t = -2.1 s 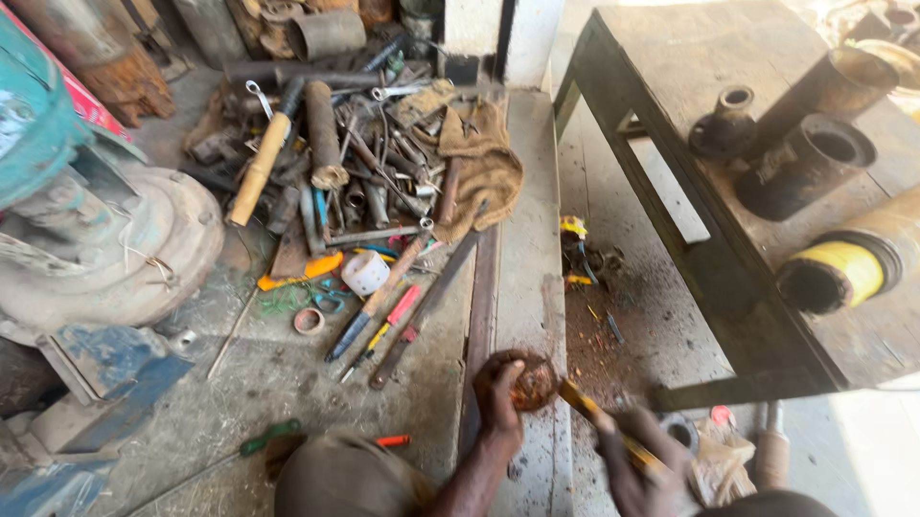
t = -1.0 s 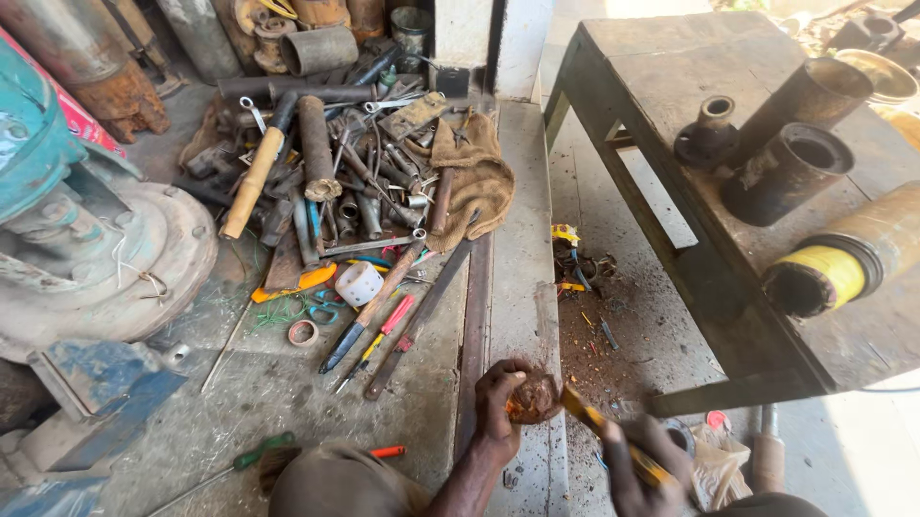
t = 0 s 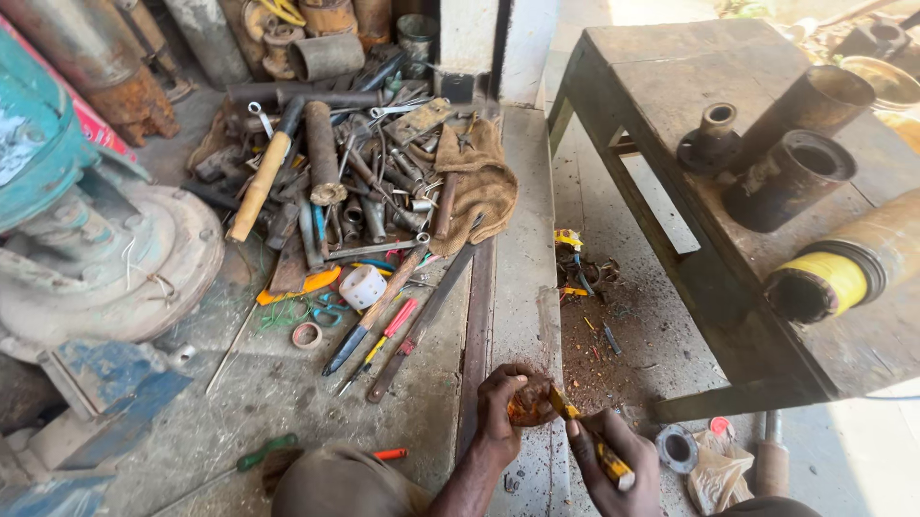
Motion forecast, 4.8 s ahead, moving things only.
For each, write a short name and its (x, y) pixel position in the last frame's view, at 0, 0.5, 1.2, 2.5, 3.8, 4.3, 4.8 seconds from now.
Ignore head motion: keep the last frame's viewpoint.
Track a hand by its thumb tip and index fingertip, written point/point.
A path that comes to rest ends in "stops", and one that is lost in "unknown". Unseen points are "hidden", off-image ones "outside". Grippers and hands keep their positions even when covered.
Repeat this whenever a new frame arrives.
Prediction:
rusty round metal part: (529, 398) (538, 364) (507, 368) (520, 386) (514, 380) stops
yellow-handled paintbrush: (586, 432) (710, 506) hidden (592, 365) (548, 394) (549, 385) (555, 388)
left hand: (519, 382)/(530, 371) (527, 367)/(533, 353) (486, 355)/(511, 351) (537, 403)/(506, 363) (530, 396)/(508, 372) (526, 396)/(504, 365) (530, 397)/(502, 359)
right hand: (572, 435)/(581, 441) (576, 459)/(586, 446) (609, 447)/(606, 419) (591, 373)/(588, 355) (554, 400)/(546, 385) (551, 395)/(546, 381) (553, 401)/(548, 389)

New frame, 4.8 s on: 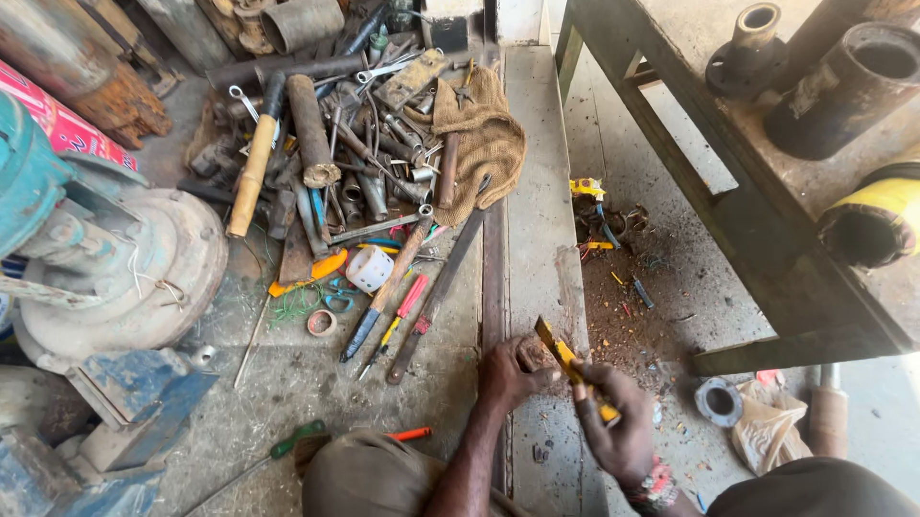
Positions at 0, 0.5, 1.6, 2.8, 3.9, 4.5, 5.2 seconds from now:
yellow-handled paintbrush: (575, 371) (571, 374) (590, 371) (610, 357) (578, 377) (585, 364) (586, 376)
right hand: (573, 385)/(568, 371) (572, 384)/(564, 380) (598, 374)/(589, 371) (615, 361)/(604, 362) (577, 378)/(577, 371) (588, 377)/(582, 373) (587, 369)/(584, 369)

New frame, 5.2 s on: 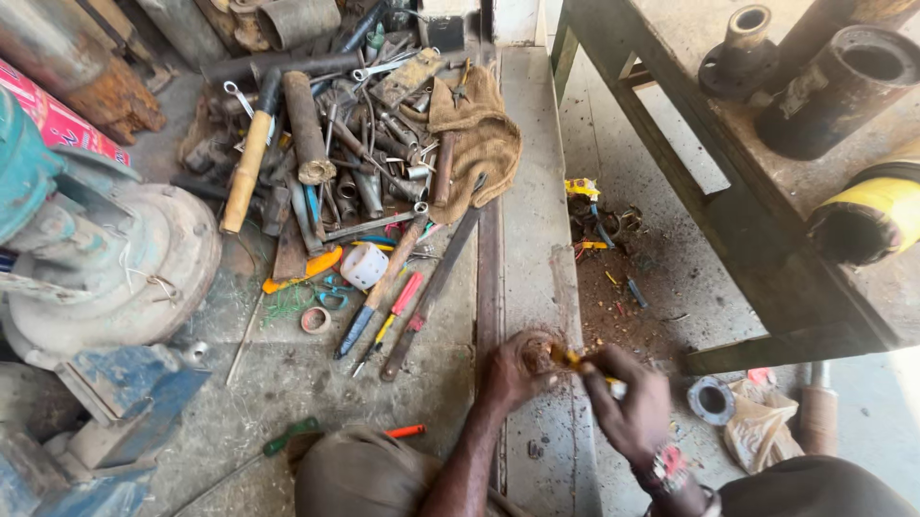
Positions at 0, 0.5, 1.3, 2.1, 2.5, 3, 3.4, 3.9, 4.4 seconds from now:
yellow-handled paintbrush: (586, 369) (578, 366) (588, 370) (585, 363) (555, 363) (581, 351) (568, 360) (572, 354) (588, 351)
left hand: (555, 376)/(537, 335) (561, 370)/(543, 330) (555, 374)/(541, 336) (557, 360)/(530, 331) (554, 346)/(533, 332) (557, 359)/(534, 328) (563, 367)/(537, 329) (554, 356)/(530, 329) (550, 358)/(535, 335)
right hand: (587, 362)/(584, 362) (585, 366)/(582, 363) (587, 367)/(584, 366) (584, 363)/(581, 365) (572, 365)/(572, 370) (593, 351)/(592, 359) (573, 352)/(578, 358) (567, 359)/(569, 342) (585, 352)/(581, 347)

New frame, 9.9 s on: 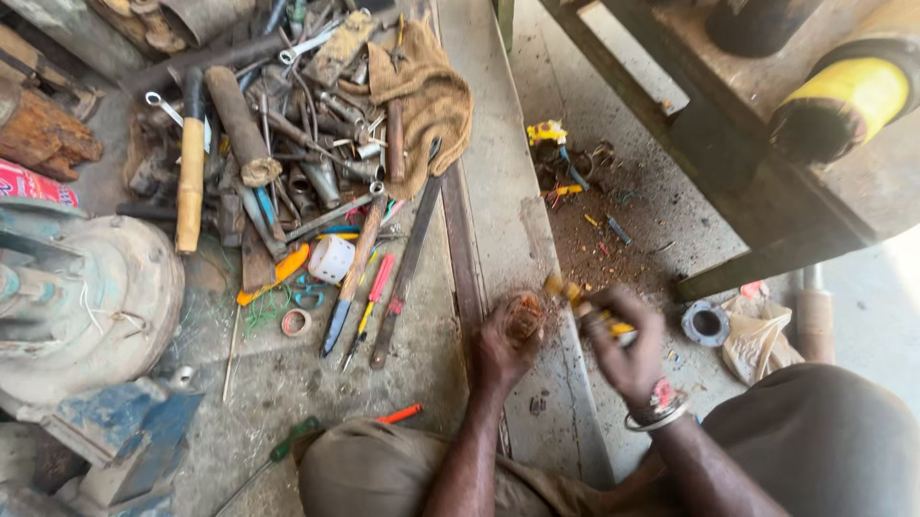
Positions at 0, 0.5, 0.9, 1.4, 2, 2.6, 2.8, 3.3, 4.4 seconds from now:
yellow-handled paintbrush: (591, 309) (596, 301) (566, 323) (580, 327) (564, 329) (578, 333) (569, 334) (583, 314) (577, 324)
right hand: (582, 309)/(581, 308) (586, 310)/(580, 305) (573, 325)/(569, 320) (577, 322)/(579, 323) (571, 328)/(571, 327) (571, 329)/(572, 324) (575, 329)/(569, 327) (580, 319)/(581, 320) (574, 314)/(575, 313)

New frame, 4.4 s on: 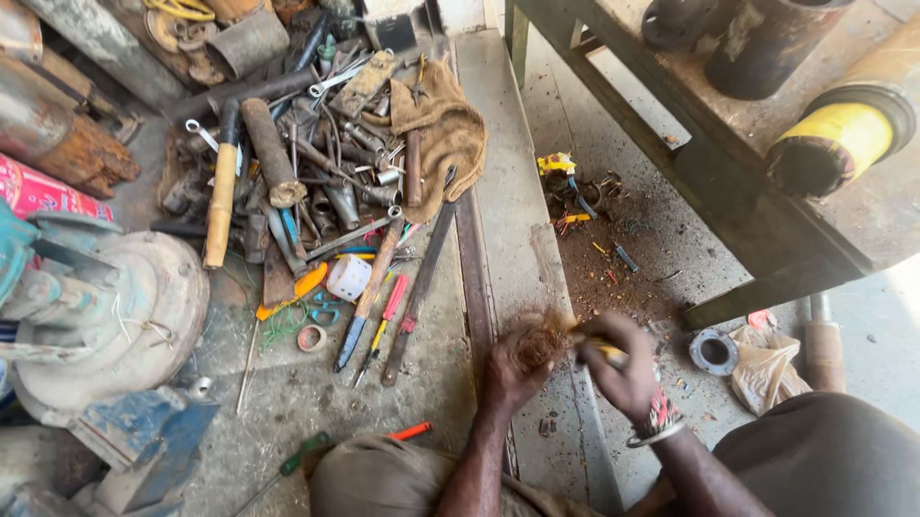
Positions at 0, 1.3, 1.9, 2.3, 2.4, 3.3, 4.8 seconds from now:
yellow-handled paintbrush: (586, 342) (605, 323) (600, 327) (584, 340) (598, 325) (593, 322) (575, 336)
right hand: (584, 332)/(584, 332) (596, 331)/(595, 329) (589, 333)/(591, 335) (589, 324)/(589, 336) (590, 323)/(589, 335) (587, 324)/(582, 329) (566, 341)/(569, 335)

